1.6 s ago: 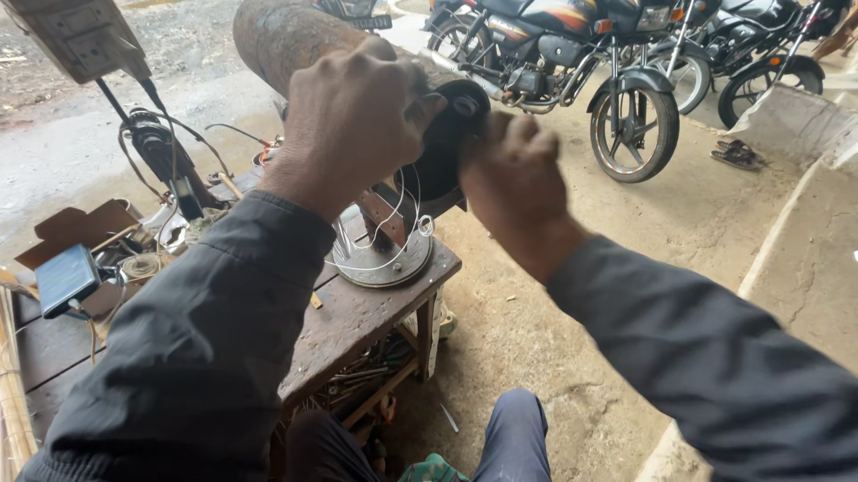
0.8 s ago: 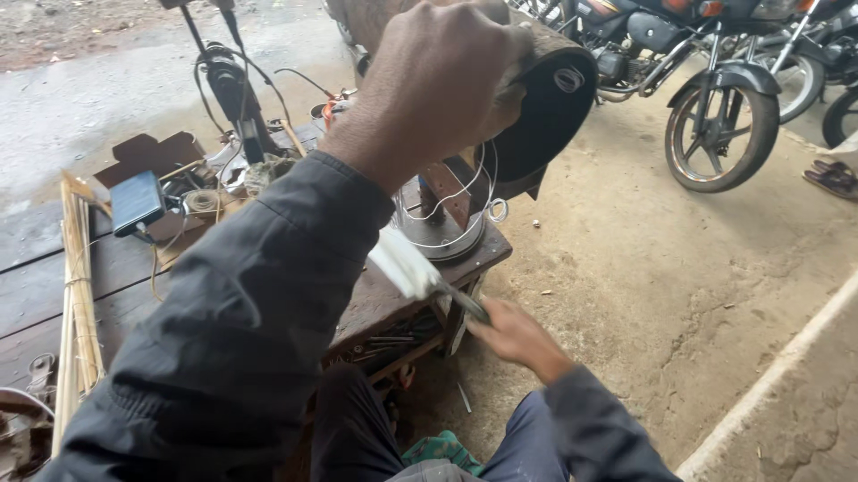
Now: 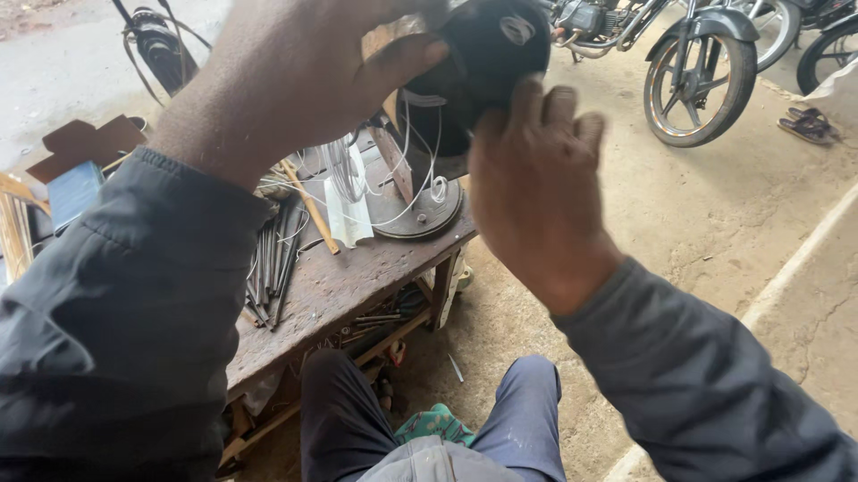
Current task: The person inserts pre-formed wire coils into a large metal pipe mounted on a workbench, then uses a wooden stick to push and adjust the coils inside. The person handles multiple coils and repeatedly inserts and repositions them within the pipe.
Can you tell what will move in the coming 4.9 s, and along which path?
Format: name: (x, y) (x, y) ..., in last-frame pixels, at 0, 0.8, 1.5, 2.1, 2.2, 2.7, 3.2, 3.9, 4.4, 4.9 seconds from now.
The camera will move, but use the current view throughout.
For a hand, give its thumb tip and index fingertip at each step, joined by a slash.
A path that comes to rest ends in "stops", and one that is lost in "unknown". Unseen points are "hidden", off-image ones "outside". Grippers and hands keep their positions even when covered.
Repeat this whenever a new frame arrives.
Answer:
large rusty metal pipe: (436, 20) (434, 28) (432, 27) (429, 1) outside stops
metal pliers: hidden hidden hidden (844, 426) (777, 408) (417, 289) (329, 273) (332, 294) (326, 236) (304, 238)
white creased insulation sheet: hidden hidden hidden (602, 239) (829, 246) (353, 225) (280, 211) (293, 228) (292, 241) (251, 227)
thin dark stick: hidden hidden hidden hidden hidden hidden (227, 294) (162, 309) (289, 326) (346, 318)
left hand: (433, 53)/(421, 9) (455, 69)/(460, 31) (460, 75)/(467, 22) (458, 84)/outside (415, 131)/(396, 4) (231, 314)/(225, 301) (242, 309)/(218, 301) (150, 354)/(158, 352) (269, 373)/(283, 370) (319, 364)/(337, 358)
right hand: (481, 140)/(506, 135) (472, 113)/(471, 90) (477, 132)/(476, 114) (756, 449)/(751, 406) (710, 440)/(707, 415) (442, 326)/(447, 324) (385, 312)/(399, 295) (387, 323)/(391, 299) (370, 258)/(381, 242) (390, 299)/(375, 261)

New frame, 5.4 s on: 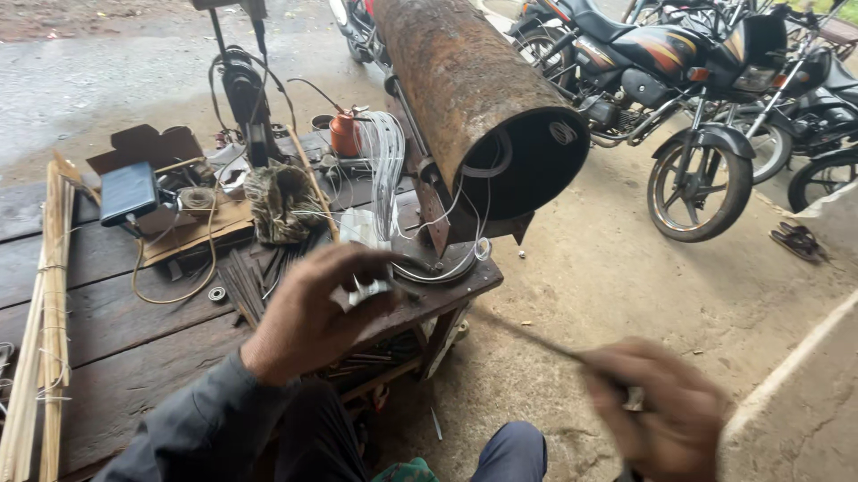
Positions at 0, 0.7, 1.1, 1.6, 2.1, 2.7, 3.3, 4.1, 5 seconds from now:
left hand: (395, 297)/(400, 272) (540, 263)/(515, 174) (542, 259)/(515, 172) (549, 255)/(531, 217) (542, 260)/(519, 186) (470, 175)/(441, 101) (458, 186)/(462, 88) (450, 200)/(436, 90) (428, 201)/(414, 110)
right hand: (591, 374)/(592, 360) (557, 189)/(564, 182) (547, 181)/(554, 174) (554, 187)/(559, 180) (544, 194)/(547, 188) (527, 186)/(532, 182) (487, 145)/(494, 153) (483, 149)/(480, 142) (479, 240)/(471, 216)

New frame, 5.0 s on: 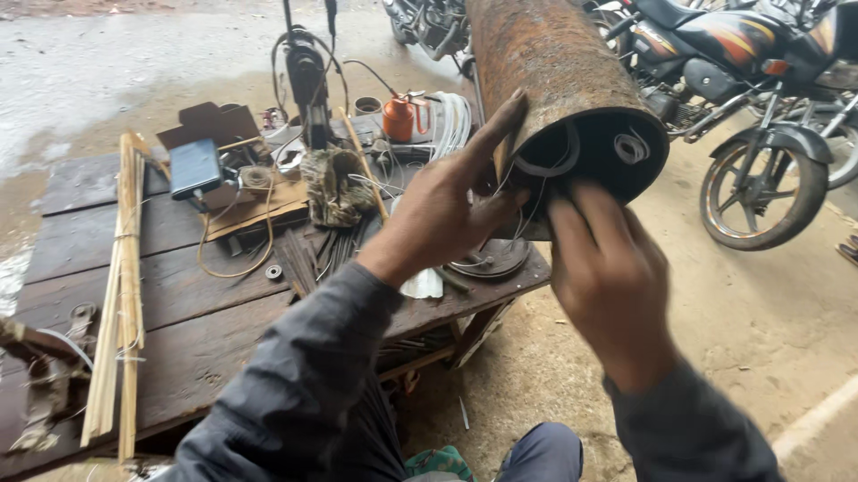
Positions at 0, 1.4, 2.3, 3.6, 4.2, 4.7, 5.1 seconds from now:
thin dark stick: hidden (334, 273) (608, 344) hidden hidden hidden hidden
left hand: (515, 198)/(516, 101) (336, 293)/(315, 295) (466, 276)/(456, 260) (516, 193)/(513, 131) (509, 195)/(503, 134) (514, 186)/(507, 105) (508, 197)/(529, 93)
right hand: (574, 243)/(569, 218) (497, 409)/(498, 383) (644, 375)/(649, 364) (562, 237)/(565, 230) (547, 216)/(546, 201) (542, 206)/(525, 188) (528, 197)/(528, 176)

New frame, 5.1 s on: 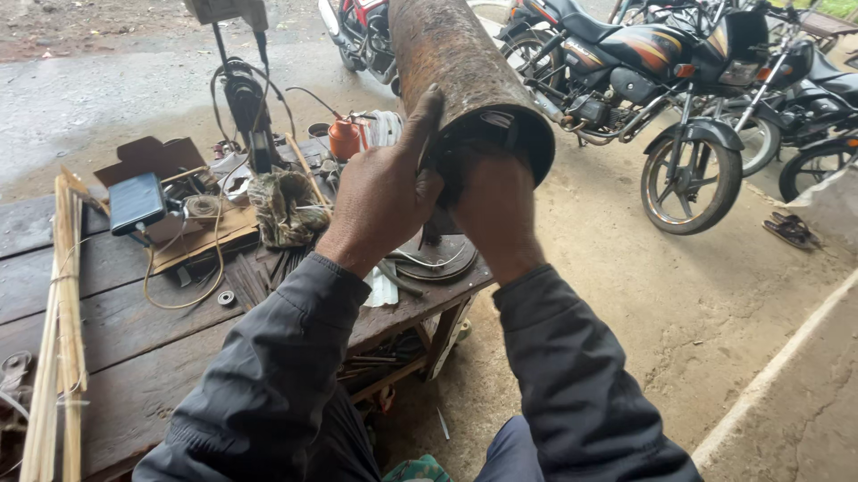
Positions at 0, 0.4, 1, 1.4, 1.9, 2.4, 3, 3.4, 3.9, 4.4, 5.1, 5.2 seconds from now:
large rusty metal pipe: (453, 67) (452, 67) (457, 64) (461, 67) (464, 68) (456, 63) (450, 58) (456, 52) (460, 56) (457, 61) (419, 63) (409, 73)
left hand: (426, 180)/(425, 88) (428, 176)/(428, 86) (428, 169)/(428, 79) (429, 170)/(429, 86) (417, 178)/(426, 91) (435, 125)/(462, 69) (431, 132)/(465, 69) (453, 127)/(486, 66) (442, 132)/(478, 65) (416, 187)/(420, 106) (221, 188)/(209, 138) (269, 206)/(256, 151)
right hand: (443, 179)/(440, 160) (439, 152)/(447, 147) (436, 108)/(443, 100) (438, 99)/(443, 90) (510, 223)/(497, 198) (502, 193)/(496, 179) (481, 173)/(480, 168) (470, 161)/(470, 157) (473, 192)/(467, 173) (514, 230)/(502, 182) (716, 129)/(727, 104) (672, 159)/(671, 144)

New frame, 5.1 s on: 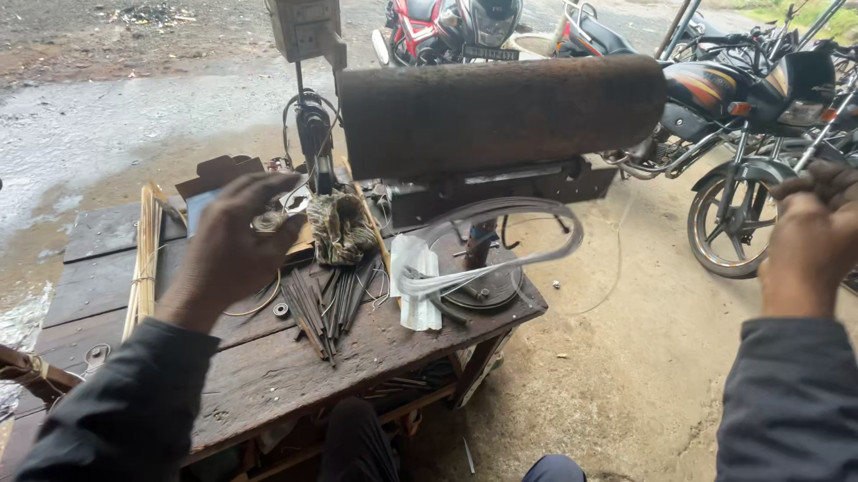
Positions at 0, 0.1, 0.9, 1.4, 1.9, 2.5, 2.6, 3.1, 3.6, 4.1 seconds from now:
large rusty metal pipe: (499, 114) (487, 121) (529, 126) (528, 130) (528, 136) (529, 129) (532, 131) (542, 141) (493, 127) (573, 134)
left hand: (306, 219)/(301, 174) (344, 237)/(339, 186) (513, 270)/(520, 218) (494, 241)/(505, 210) (499, 263)/(497, 253) (494, 262)/(495, 236) (493, 264)/(497, 229) (493, 292)/(460, 229) (343, 157)/(311, 119) (533, 201)/(520, 145)
right hand: (799, 186)/(813, 163) (749, 214)/(749, 199) (552, 280)/(549, 237) (527, 239)/(522, 205) (541, 260)/(529, 235) (540, 256)/(532, 223) (534, 261)/(531, 220) (530, 376)/(527, 363) (637, 367)/(644, 360) (676, 317)/(674, 305)

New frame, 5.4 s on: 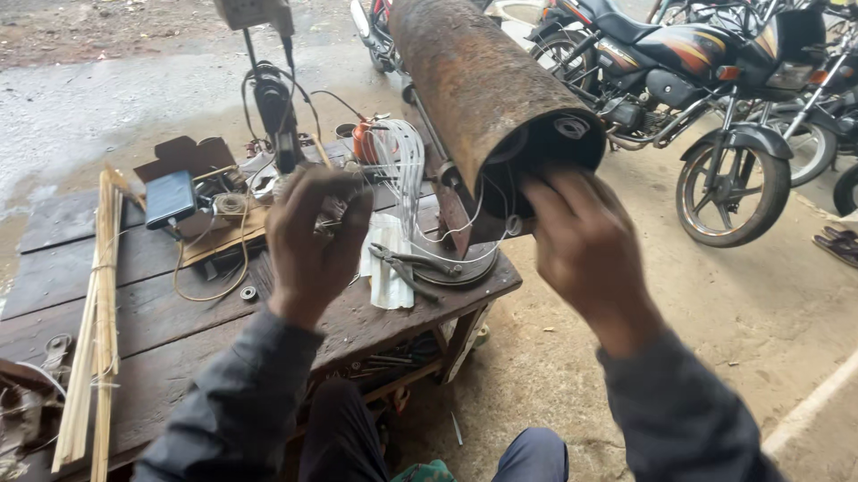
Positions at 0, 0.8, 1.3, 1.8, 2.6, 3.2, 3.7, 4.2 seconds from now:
large rusty metal pipe: (480, 83) (480, 83) (480, 83) (480, 83) (490, 76) (479, 74) (475, 63) (474, 63)
white creased insulation sheet: (389, 265) (353, 287) (454, 389) (487, 327) (548, 173) (532, 165) hidden hidden
left hand: (368, 189)/(360, 182) (349, 303)/(324, 282) (425, 376)/(427, 334) (454, 303)/(447, 275) (558, 130)/(567, 98) (550, 132)/(554, 98) (554, 131)/(559, 91) (530, 134)/(549, 84)
right hand: (549, 217)/(535, 191) (442, 370)/(440, 344) (471, 416)/(460, 398) (539, 393)/(532, 368) (588, 232)/(572, 196) (559, 198)/(537, 161) (523, 179)/(517, 164) (502, 168)/(503, 155)

